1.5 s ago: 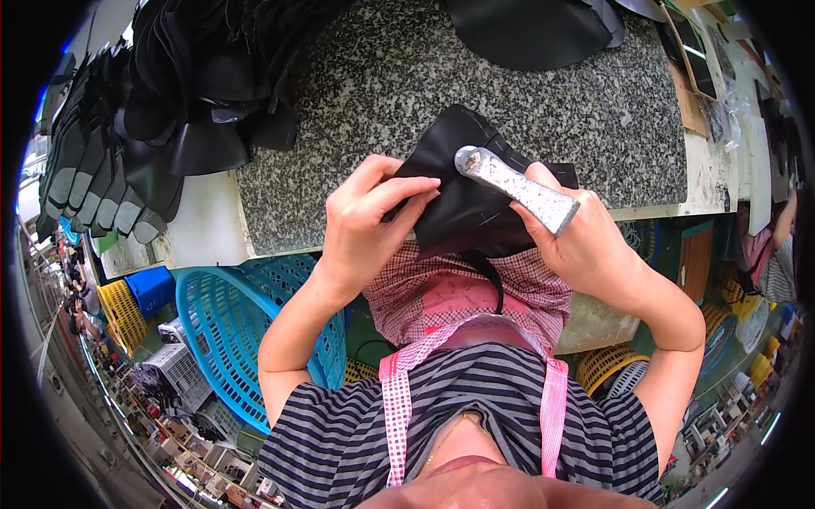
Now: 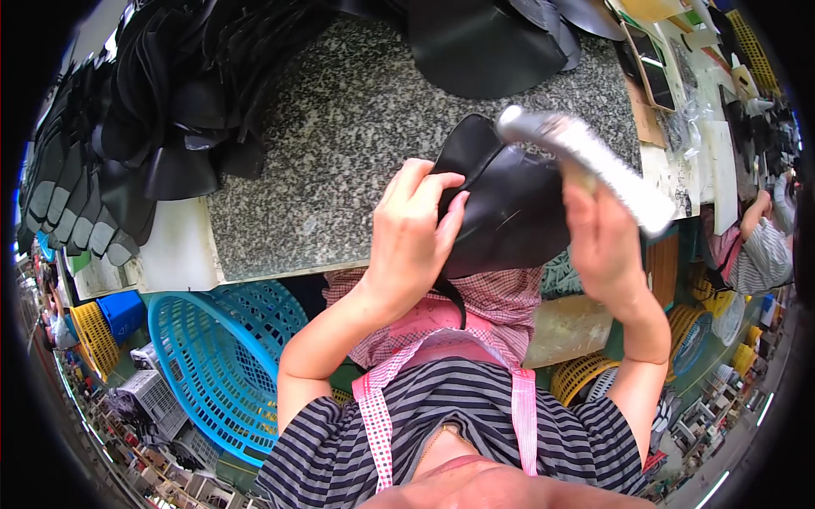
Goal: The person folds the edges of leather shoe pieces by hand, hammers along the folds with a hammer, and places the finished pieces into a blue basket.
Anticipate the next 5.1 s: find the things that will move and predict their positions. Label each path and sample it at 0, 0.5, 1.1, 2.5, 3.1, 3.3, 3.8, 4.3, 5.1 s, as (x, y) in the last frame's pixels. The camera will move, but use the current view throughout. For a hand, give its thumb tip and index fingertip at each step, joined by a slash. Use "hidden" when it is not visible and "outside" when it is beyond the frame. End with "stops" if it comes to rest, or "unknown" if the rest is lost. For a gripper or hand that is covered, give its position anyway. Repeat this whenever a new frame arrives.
metal hammer with wooden handle: (579, 159) (530, 186) (529, 181) (506, 209) (522, 204) (542, 186) (494, 215) (499, 209) (490, 202)
black leather shoe piece: (499, 206) (496, 203) (490, 201) (493, 193) (489, 205) (484, 205) (493, 189) stops
left hand: (458, 199)/(453, 179) (439, 198)/(438, 180) (434, 201)/(433, 172) (434, 204)/(429, 184) (432, 196)/(430, 173) (429, 197)/(427, 174) (429, 196)/(429, 169) (434, 207)/(434, 168) (435, 209)/(434, 158)
right hand: (563, 188)/(558, 168) (524, 207)/(519, 189) (523, 204)/(525, 188) (512, 232)/(520, 210) (515, 221)/(518, 215) (535, 218)/(533, 201) (505, 240)/(511, 211) (507, 233)/(515, 210) (508, 229)/(512, 209)

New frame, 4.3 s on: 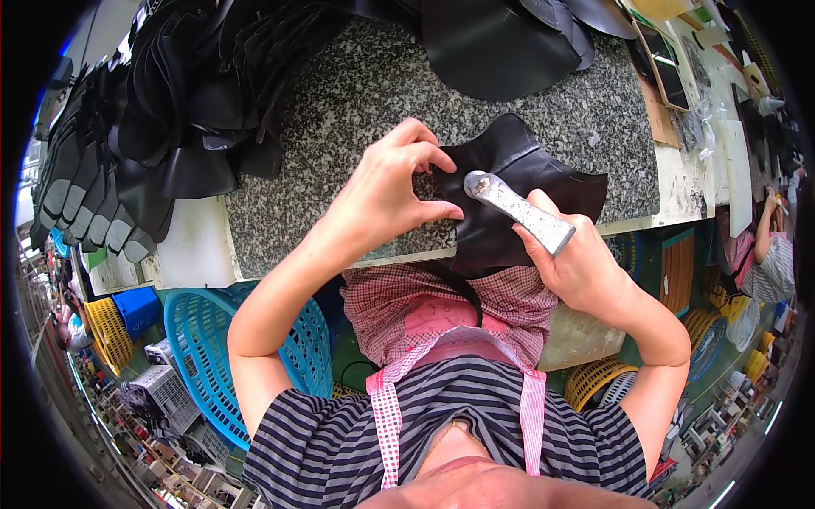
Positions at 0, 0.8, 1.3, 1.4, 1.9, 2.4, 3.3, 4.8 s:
metal hammer with wooden handle: (517, 211) (507, 204) (507, 198) (540, 190) (618, 128) stops
black leather shoe piece: (509, 188) (506, 190) (510, 204) (505, 204) (527, 201) (491, 181) (403, 181) (370, 319)
left hand: (452, 208)/(452, 170) (453, 211)/(453, 159) (456, 217)/(456, 156) (457, 216)/(455, 154) (479, 194)/(454, 113) (438, 145)/(442, 140) (319, 128)/(348, 123) (345, 255)/(372, 272)
right hand: (525, 236)/(533, 213) (526, 232)/(530, 212) (514, 224)/(508, 206) (533, 216)/(531, 194) (616, 137)/(625, 129) (596, 130)/(570, 105) (443, 134)/(429, 111) (383, 285)/(371, 270)

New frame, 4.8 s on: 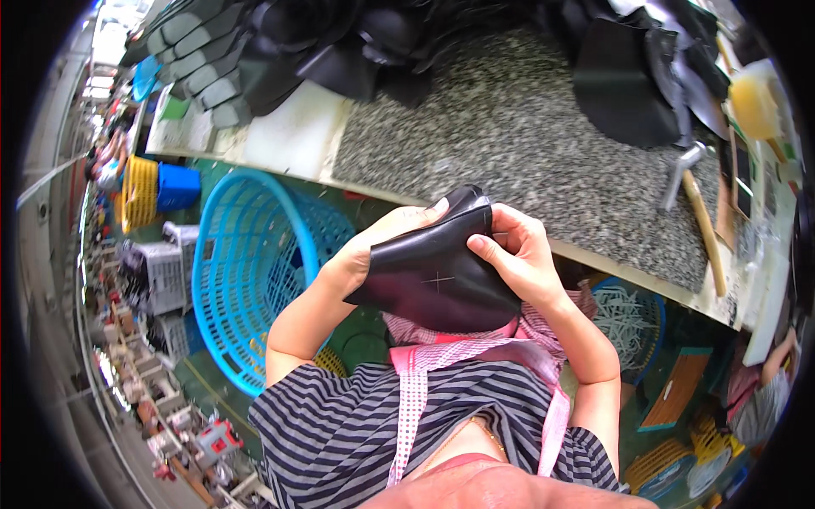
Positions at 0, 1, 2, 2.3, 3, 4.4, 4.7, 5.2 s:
black leather shoe piece: (436, 267) (412, 310) (401, 327) (401, 327) (414, 317) (417, 300) (423, 294) (456, 256)
left hand: (443, 201)/(455, 230) (371, 284)/(383, 280) (403, 284)/(404, 300) (404, 283)/(403, 299) (391, 299)/(396, 279) (383, 275)/(386, 257) (400, 277)/(408, 268) (396, 174)/(433, 175)
right hand: (466, 239)/(462, 223) (416, 275)/(412, 268) (411, 290)/(418, 292) (412, 278)/(420, 285) (436, 271)/(439, 285) (436, 281)/(434, 271) (431, 266)/(427, 261) (469, 175)/(442, 174)

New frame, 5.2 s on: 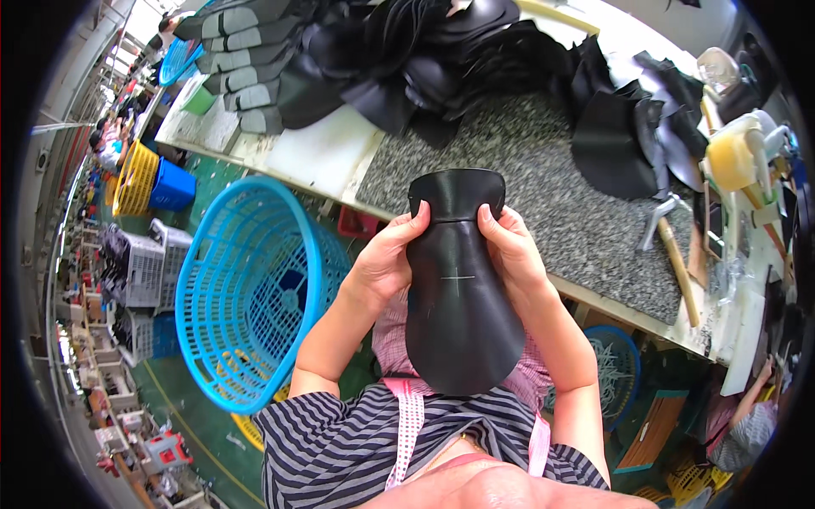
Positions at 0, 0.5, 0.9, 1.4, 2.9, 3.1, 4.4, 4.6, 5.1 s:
metal hammer with wooden handle: (670, 246) (670, 246) (670, 246) (670, 246) (670, 246) (670, 246) (683, 176) (641, 138) (670, 149)
black leather shoe piece: (461, 280) (488, 248) (462, 250) (256, 256) (279, 288) (279, 288) hidden hidden hidden
black leather shoe piece: hidden hidden hidden hidden hidden hidden (590, 180) (589, 180) (558, 276)
large blue plastic basket: (259, 293) (259, 293) (259, 293) (259, 293) (280, 310) (256, 312) (305, 258) stops
left hand: (420, 199)/(450, 206) (485, 187)/(493, 190) (424, 185)/(432, 200) (246, 273)/(239, 271) (336, 219)/(319, 218) (297, 214)/(293, 213) (613, 153)/(615, 151) (609, 157)/(612, 151) (542, 235)/(557, 218)
right hand: (485, 205)/(460, 204) (509, 187)/(497, 182) (536, 180)/(507, 181) (560, 186)/(534, 184) (548, 210)/(540, 208) (581, 227)/(577, 218) (683, 188)/(675, 193) (647, 149)/(647, 158) (664, 163)/(658, 167)

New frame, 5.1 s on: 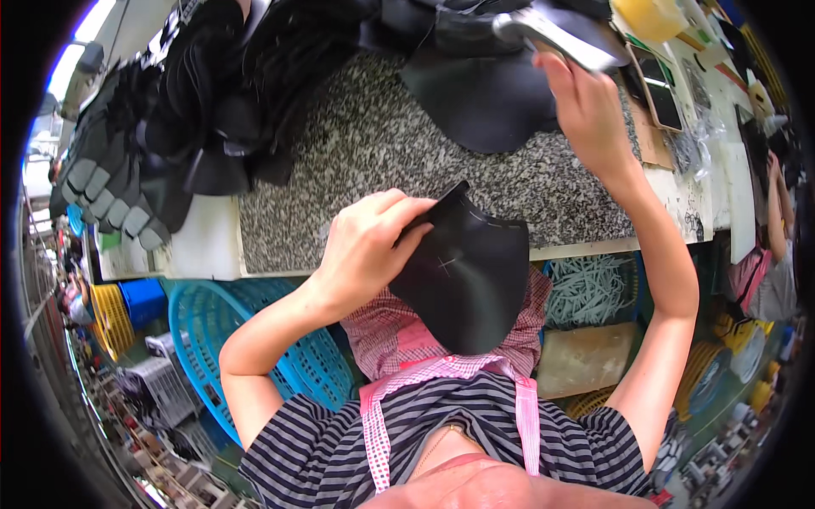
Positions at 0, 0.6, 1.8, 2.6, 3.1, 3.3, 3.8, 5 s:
metal hammer with wooden handle: (554, 38) (524, 238) (519, 234) (517, 226) (540, 182) (527, 186) (498, 188) (483, 221)
black leather shoe piece: (465, 267) (447, 246) (442, 242) (443, 241) (446, 242) (445, 242) (442, 238) (433, 238)
left hand: (428, 228)/(433, 202) (436, 218)/(440, 205) (435, 213)/(436, 194) (436, 212)/(433, 191) (436, 211)/(433, 192) (434, 212)/(431, 192) (421, 224)/(417, 199) (411, 237)/(406, 217)
right hand: (551, 61)/(548, 67) (522, 259)/(522, 251) (517, 254)/(521, 244) (515, 247)/(517, 239) (521, 210)/(518, 202) (515, 219)/(511, 207) (507, 211)/(496, 191) (493, 241)/(488, 214)

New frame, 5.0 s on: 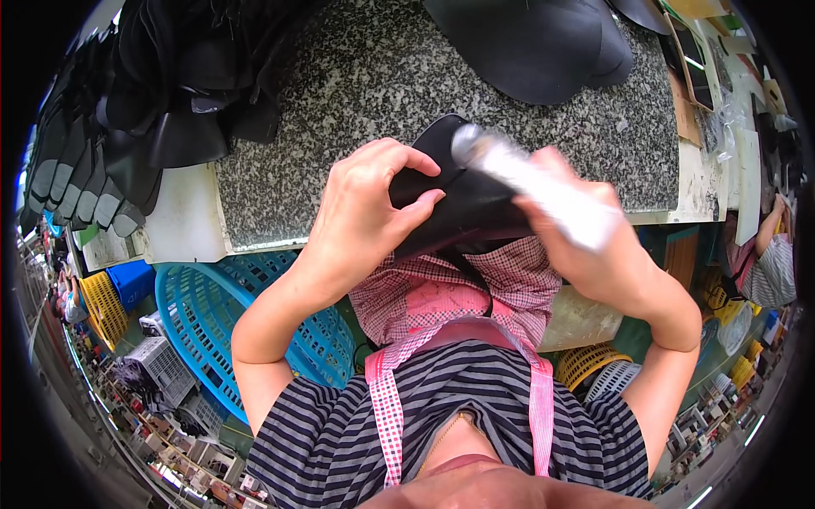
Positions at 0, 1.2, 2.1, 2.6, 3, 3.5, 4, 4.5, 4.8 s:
metal hammer with wooden handle: (535, 185) (510, 203) (545, 175) (554, 182) (553, 179) (552, 180) (546, 192) (564, 203) (545, 207)
black leather shoe piece: (458, 197) (441, 198) (449, 201) (510, 185) (501, 185) (492, 183) (496, 186) (488, 193) (486, 197)
left hand: (432, 196)/(425, 171) (401, 202)/(408, 187) (412, 201)/(408, 178) (465, 192)/(465, 178) (445, 181)/(441, 163) (434, 182)/(445, 158) (442, 194)/(446, 173) (443, 201)/(441, 176) (445, 200)/(442, 173)
right hand: (538, 206)/(536, 174) (504, 214)/(509, 198) (511, 206)/(494, 176) (542, 201)/(542, 177) (537, 196)/(536, 174) (537, 202)/(542, 173) (536, 204)/(536, 188) (546, 213)/(549, 207) (539, 227)/(536, 203)

